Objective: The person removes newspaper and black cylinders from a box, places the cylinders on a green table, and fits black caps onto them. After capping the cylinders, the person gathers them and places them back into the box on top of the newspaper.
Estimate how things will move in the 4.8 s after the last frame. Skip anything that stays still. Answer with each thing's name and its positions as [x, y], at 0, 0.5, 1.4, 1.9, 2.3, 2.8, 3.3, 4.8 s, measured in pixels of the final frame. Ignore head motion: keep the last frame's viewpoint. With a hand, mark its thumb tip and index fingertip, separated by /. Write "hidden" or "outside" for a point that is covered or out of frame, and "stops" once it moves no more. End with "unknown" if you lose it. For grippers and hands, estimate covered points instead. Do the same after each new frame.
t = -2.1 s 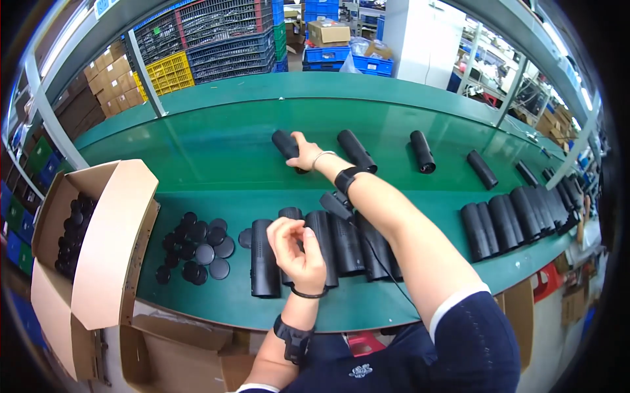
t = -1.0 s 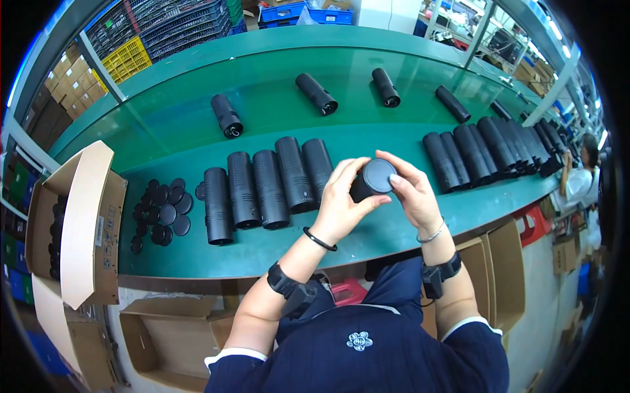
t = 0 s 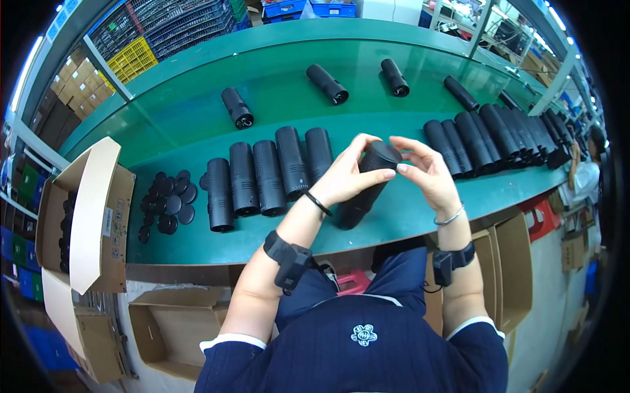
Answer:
black cylinder: [366, 187] [376, 199] [185, 267] [172, 287] [157, 285] [189, 267] [295, 241] [361, 207]
round black cap: [386, 152] [410, 189] [202, 230] [178, 183] hidden hidden hidden hidden
round black cap: hidden hidden hidden hidden [169, 217] [193, 221] [314, 194] [389, 199]
left hand: [392, 178]/[380, 147] [417, 206]/[404, 183] [224, 235]/[201, 222] [185, 266]/[164, 255] [144, 280]/[141, 267] [214, 267]/[200, 224] [321, 243]/[318, 196] [414, 207]/[394, 168]
right hand: [398, 170]/[391, 141] [419, 197]/[412, 177] [211, 230]/[192, 222] [178, 175]/[171, 171] [176, 225]/[164, 211] [219, 233]/[199, 186] [348, 193]/[316, 165] [417, 205]/[400, 174]

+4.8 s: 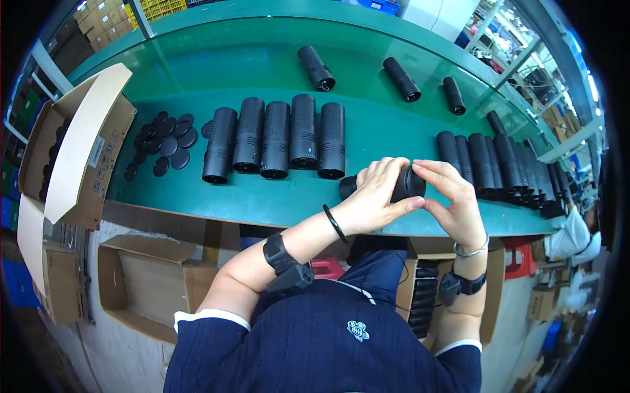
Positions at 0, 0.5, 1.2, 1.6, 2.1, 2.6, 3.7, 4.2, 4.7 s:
black cylinder: [379, 186] [374, 189] [376, 181] [365, 159] [448, 115] [269, 52] [279, 58] stops
black cylinder: [332, 140] [332, 140] [332, 140] [332, 140] [332, 140] [332, 140] [352, 160] [374, 160] [363, 158]
round black cap: [416, 182] [413, 186] [396, 189] [350, 131] [436, 86] [252, 39] [276, 41] stops
left hand: [419, 205]/[408, 162] [417, 201]/[409, 167] [406, 202]/[398, 155] [354, 138]/[362, 120] [298, 145]/[301, 137] [276, 184]/[276, 181] [364, 186]/[362, 133] [389, 175]/[378, 129] [363, 163]/[359, 124]
right hand: [423, 204]/[416, 168] [418, 206]/[416, 172] [405, 182]/[394, 167] [373, 210]/[380, 149] [436, 150]/[456, 129] [273, 62]/[278, 46] [388, 148]/[371, 129] [392, 155]/[384, 136] [370, 156]/[364, 130]

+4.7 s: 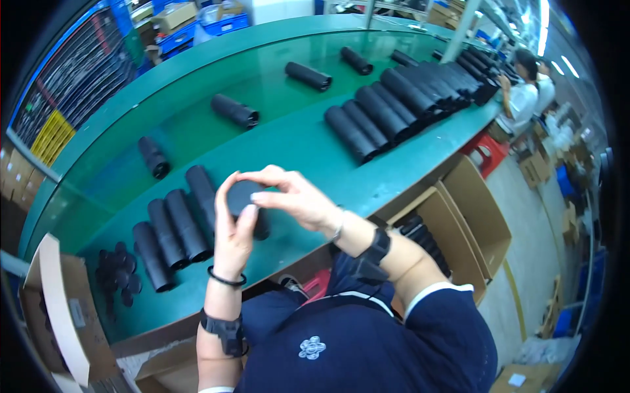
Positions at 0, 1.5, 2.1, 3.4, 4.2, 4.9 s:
black cylinder: [250, 208] [241, 220] [135, 162] [140, 162] stops
black cylinder: [203, 195] [203, 195] [203, 195] [248, 188] [239, 198] [237, 206]
left hand: [258, 209]/[237, 175] [195, 216]/[209, 189] [175, 289]/[151, 286] outside [263, 197]/[220, 170] [261, 208]/[236, 178]
right hand: [258, 200]/[243, 178] [264, 239]/[243, 187] [141, 174]/[137, 151] [259, 170]/[264, 113] [247, 335]/[220, 335] [255, 362]/[231, 351]

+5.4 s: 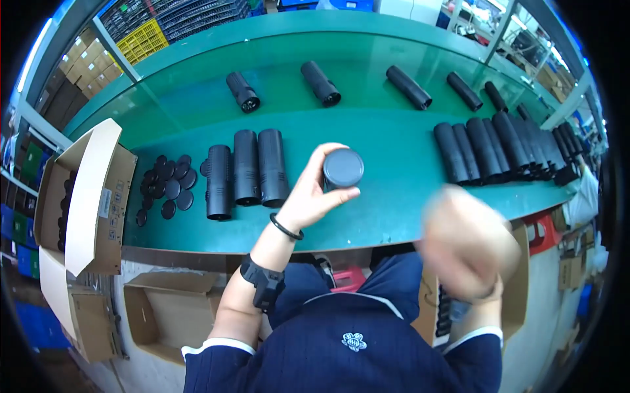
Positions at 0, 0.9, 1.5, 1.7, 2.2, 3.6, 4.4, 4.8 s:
black cylinder: [340, 175] [348, 177] [317, 131] [267, 83] [216, 104] [239, 96] stops
black cylinder: [273, 167] [273, 167] [273, 167] [272, 168] [293, 164] [276, 190] [292, 195] [296, 194]
left hand: [349, 194]/[336, 151] [363, 179]/[350, 142] [264, 135]/[265, 125] [290, 148]/[272, 127] [306, 184]/[291, 148] [251, 166]/[265, 153] [317, 209]/[290, 164] [316, 207]/[294, 168]
right hand: [414, 245]/[407, 240] [361, 158]/[357, 155] [326, 167]/[325, 119] [270, 94]/[272, 71] [213, 117]/[213, 98] [282, 164]/[272, 155] [304, 175]/[295, 167] [310, 202]/[299, 165]

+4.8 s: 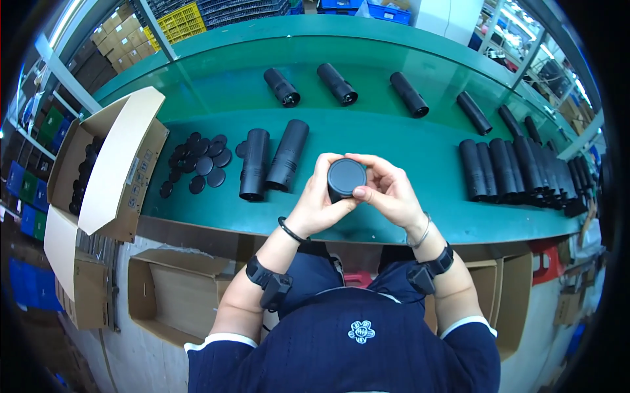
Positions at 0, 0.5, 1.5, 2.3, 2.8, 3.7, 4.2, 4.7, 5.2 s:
black cylinder: [345, 185] [342, 186] [556, 166] hidden hidden hidden hidden hidden hidden
black cylinder: [287, 154] [287, 154] [314, 153] [400, 163] [410, 169] [550, 165] [426, 83] [287, 79] [280, 76]
black cylinder: [254, 164] [254, 164] [254, 164] [254, 164] [254, 164] [258, 162] [317, 142] [253, 169] [314, 141]
left hand: [360, 200]/[345, 161] [339, 181]/[341, 153] [329, 145]/[320, 107] [413, 178]/[409, 144] [394, 146]/[404, 134] [273, 148]/[252, 118] [333, 153]/[319, 121] [227, 183]/[238, 147] [250, 144]/[273, 120]
right hand: [358, 193]/[352, 158] [354, 211]/[361, 159] [560, 181]/[570, 177] [421, 155]/[412, 143] [410, 207]/[424, 151] [563, 180]/[568, 181] [457, 96]/[454, 80] [289, 90]/[297, 79] [355, 168]/[349, 120]

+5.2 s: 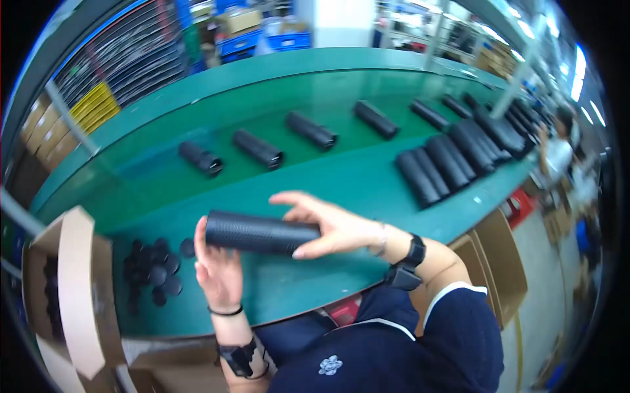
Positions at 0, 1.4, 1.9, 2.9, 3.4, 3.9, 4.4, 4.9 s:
left hand: [200, 258]/[213, 218] [467, 277]/[468, 270] [474, 279]/[473, 281] [437, 265]/[434, 257] [453, 277]/[452, 270] [444, 272]/[441, 262] [455, 282]/[447, 275] [459, 282]/[448, 282]
right hand: [312, 251]/[290, 199] [429, 341]/[437, 335] [431, 335]/[430, 335] [451, 351]/[455, 357] [456, 335]/[463, 336] [458, 330]/[460, 336] [461, 317]/[459, 327] [462, 323]/[456, 324]

